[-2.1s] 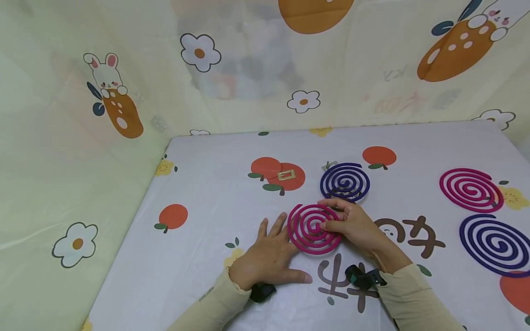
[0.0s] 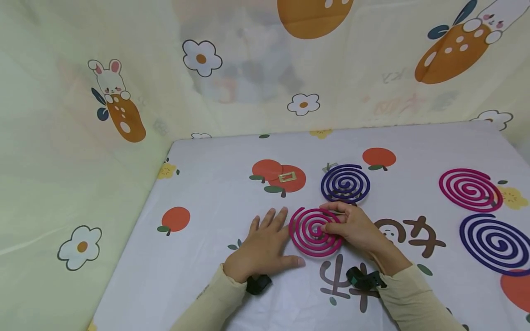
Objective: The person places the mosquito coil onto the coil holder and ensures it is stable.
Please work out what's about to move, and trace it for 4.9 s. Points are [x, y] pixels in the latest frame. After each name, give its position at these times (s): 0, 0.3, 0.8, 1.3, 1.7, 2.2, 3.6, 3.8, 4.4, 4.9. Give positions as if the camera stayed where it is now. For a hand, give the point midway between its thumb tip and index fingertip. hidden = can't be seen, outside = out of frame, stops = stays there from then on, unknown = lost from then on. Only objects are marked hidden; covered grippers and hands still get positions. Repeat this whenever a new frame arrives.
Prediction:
pink mosquito coil: [316, 232] [317, 233] [317, 233] [317, 233] [318, 234] [319, 234] [341, 234] [343, 233] [349, 232] [352, 230]
left hand: [309, 238] [303, 235] [304, 237] [306, 237] [307, 237] [309, 236] [328, 235] [331, 234] [336, 231] [336, 229]
right hand: [326, 215] [327, 215] [329, 217] [332, 230] [333, 231] [334, 232] [355, 234] [357, 233] [364, 231] [368, 229]

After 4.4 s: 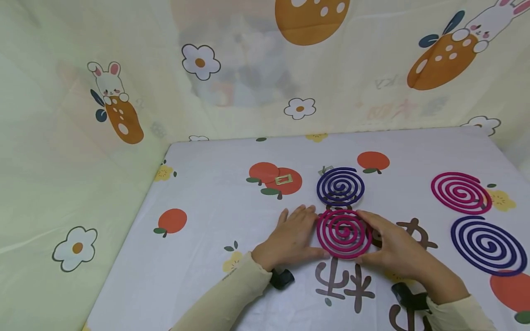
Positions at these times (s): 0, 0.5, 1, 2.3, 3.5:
right hand: [359, 232] [362, 231] [366, 231] [373, 229] [394, 212]

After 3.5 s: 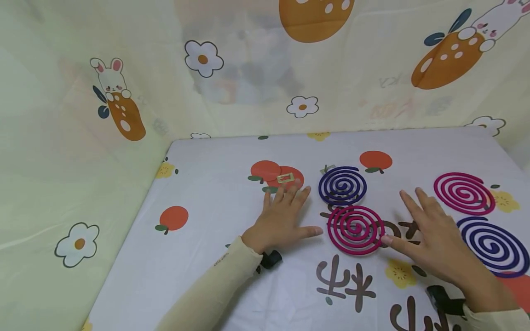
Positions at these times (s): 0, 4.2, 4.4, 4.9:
dark purple mosquito coil: [492, 246] [457, 247] [454, 248] [446, 244]
small metal coil holder: [328, 169] [309, 197] [309, 203] [307, 222]
left hand: [322, 206] [312, 195] [312, 200] [310, 220]
right hand: [396, 212] [471, 232] [466, 230] [462, 224]

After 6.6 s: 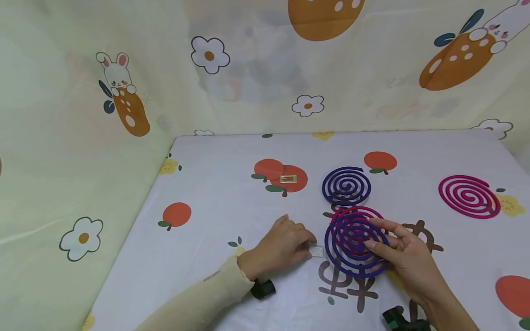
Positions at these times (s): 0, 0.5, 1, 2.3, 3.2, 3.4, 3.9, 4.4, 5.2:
dark purple mosquito coil: [358, 246] [334, 250] [323, 249] [308, 250] [302, 247] [300, 246] stops
left hand: [319, 245] [311, 254] [310, 260] [308, 270] [304, 265] [301, 261] stops
right hand: [373, 227] [349, 230] [337, 228] [321, 231] [316, 231] [313, 230] [310, 231] [312, 225] [311, 232]

